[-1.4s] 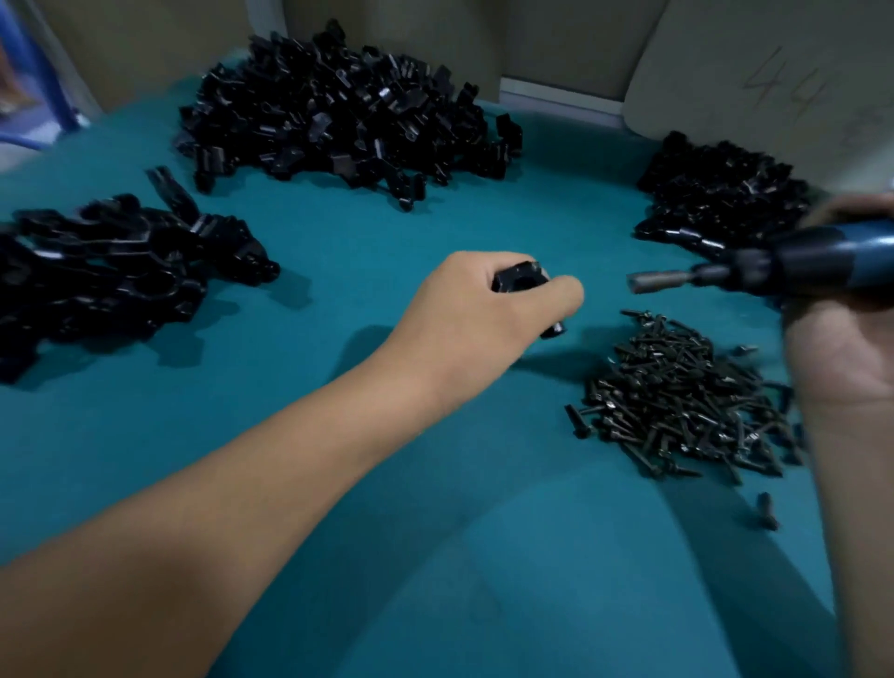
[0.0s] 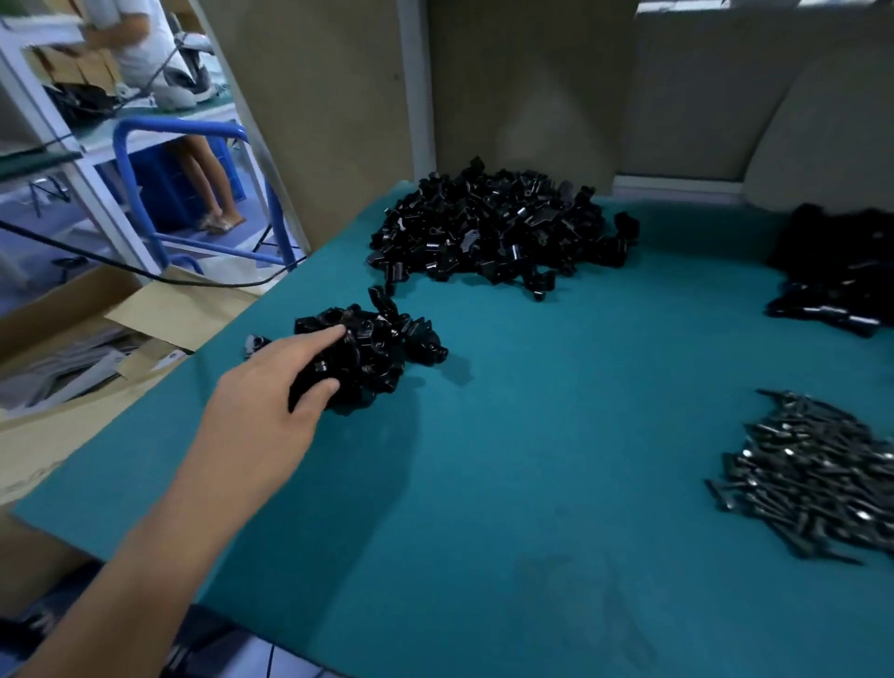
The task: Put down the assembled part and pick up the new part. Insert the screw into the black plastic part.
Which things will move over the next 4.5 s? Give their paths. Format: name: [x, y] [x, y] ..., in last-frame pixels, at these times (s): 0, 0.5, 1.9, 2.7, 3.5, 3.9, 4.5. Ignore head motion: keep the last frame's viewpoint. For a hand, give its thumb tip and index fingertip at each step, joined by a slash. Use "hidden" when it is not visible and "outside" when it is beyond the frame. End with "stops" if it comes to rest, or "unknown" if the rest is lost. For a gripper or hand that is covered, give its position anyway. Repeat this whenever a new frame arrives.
black plastic clamp body: hidden hidden [667, 376] [706, 396] [703, 381] [709, 385] [645, 355]
small curved black clamp cap: hidden hidden [883, 382] [759, 351] [732, 362] [729, 361] [669, 336]

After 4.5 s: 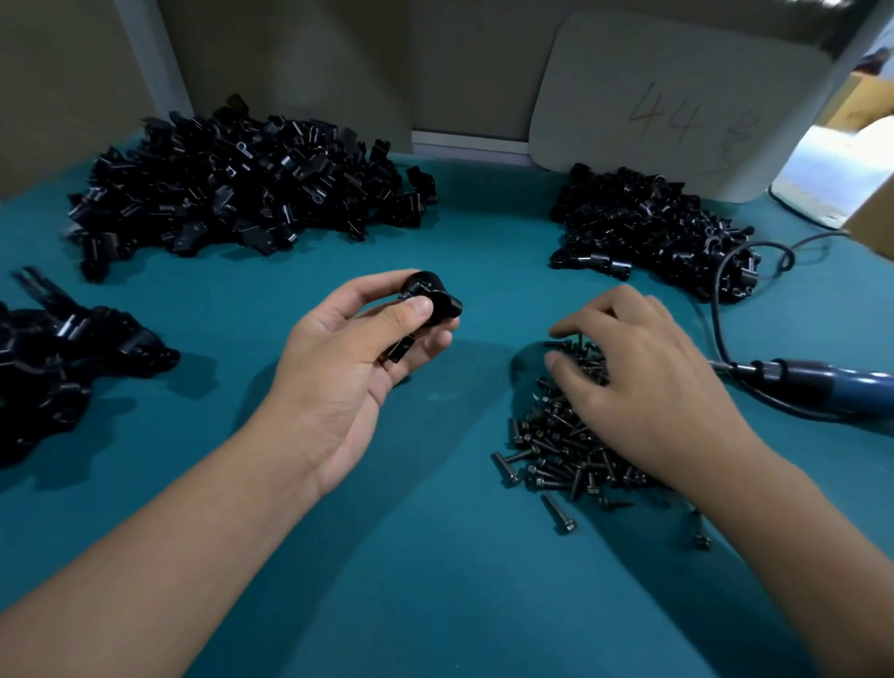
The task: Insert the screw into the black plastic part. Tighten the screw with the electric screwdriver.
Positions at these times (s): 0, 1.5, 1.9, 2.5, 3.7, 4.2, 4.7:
blue corded electric screwdriver: [852, 391] [852, 391] [852, 391] [852, 391] [683, 163] [481, 134] [225, 98]
black plastic clamp body: [412, 323] [442, 336] [464, 379] [458, 414] hidden [460, 410] [460, 410]
small curved black clamp cap: [434, 296] [470, 327] [501, 377] [508, 416] hidden [507, 421] [507, 421]
left hand: [424, 313]/[420, 288] [465, 352]/[461, 315] [496, 399]/[509, 358] [532, 438]/[537, 386] unknown
right hand: [548, 355]/[556, 330] [549, 337]/[543, 336] [627, 299]/[612, 292] outside [865, 333]/outside outside [653, 86]/[656, 144]

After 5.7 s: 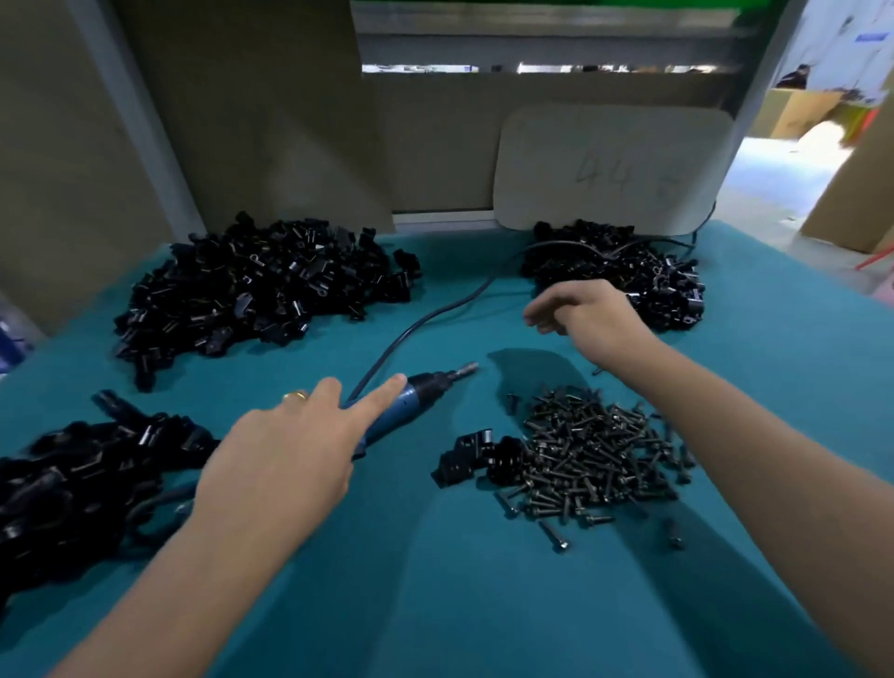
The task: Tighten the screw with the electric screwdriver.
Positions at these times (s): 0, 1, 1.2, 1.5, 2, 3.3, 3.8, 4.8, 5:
blue corded electric screwdriver: [366, 422] [312, 408] stops
black plastic clamp body: [464, 459] [436, 407] [437, 415] [460, 422] [445, 415] [442, 396] [427, 390] [434, 397] [434, 395]
small curved black clamp cap: [506, 460] [525, 434] [528, 429] [507, 393] [466, 399] [467, 389] [453, 381] [461, 388] [461, 387]
left hand: [366, 442]/[402, 349] [454, 417]/[461, 383] [465, 426]/[463, 392] [478, 430]/[480, 391] [462, 423]/[462, 392] [465, 411]/[456, 376] [455, 404]/[442, 371] [466, 411]/[453, 372] [464, 412]/[451, 372]
right hand: [569, 316]/[531, 324] [506, 401]/[504, 400] [494, 445]/[498, 424] [499, 403]/[505, 373] [481, 419]/[476, 387] [525, 379]/[515, 365] [522, 406]/[507, 399] [488, 389]/[504, 377] [484, 394]/[500, 383]

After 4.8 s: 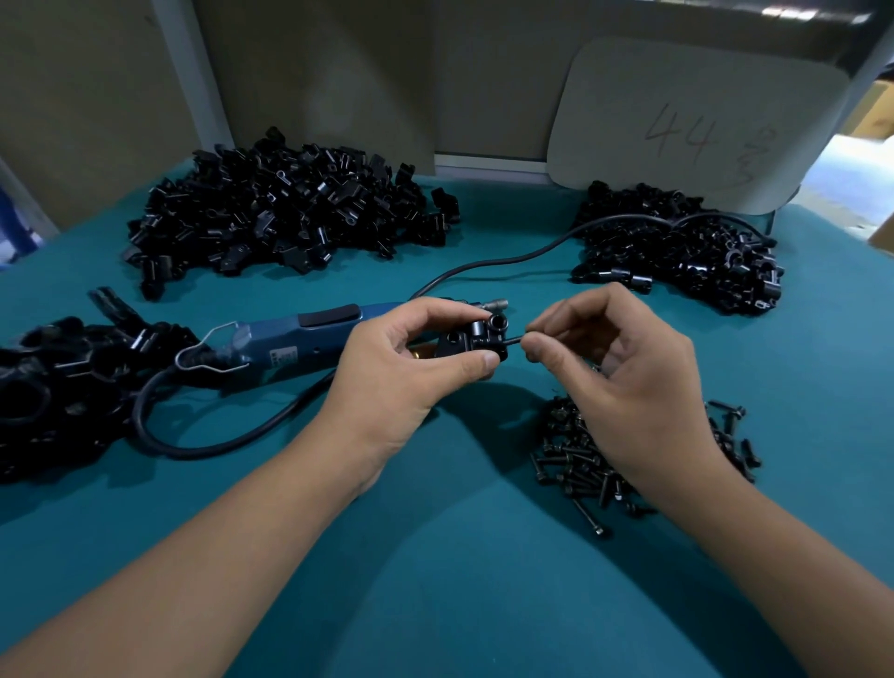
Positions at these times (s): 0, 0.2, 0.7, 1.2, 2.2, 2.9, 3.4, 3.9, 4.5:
black plastic clamp body: [461, 344] [461, 342] [470, 341] [471, 339] [480, 352] [481, 355] [465, 342] [457, 343] [472, 346]
small curved black clamp cap: [494, 337] [494, 336] [506, 336] [505, 334] [516, 346] [517, 349] [502, 333] [483, 340] [499, 345]
dark metal screw: [513, 341] [507, 343] [520, 340] [522, 338] [527, 356] [530, 361] [514, 342] [482, 318] [487, 311]
left hand: [497, 363]/[488, 316] [495, 364]/[486, 316] [504, 365]/[494, 319] [509, 365]/[493, 314] [511, 382]/[504, 336] [516, 385]/[508, 339] [506, 365]/[488, 323] [484, 369]/[470, 325] [489, 355]/[504, 347]
right hand: [527, 341]/[550, 329] [522, 346]/[544, 334] [527, 347]/[529, 309] [523, 346]/[524, 333] [533, 333]/[548, 374] [533, 340]/[552, 380] [627, 288]/[625, 334] [570, 366]/[578, 366] [548, 353]/[561, 314]

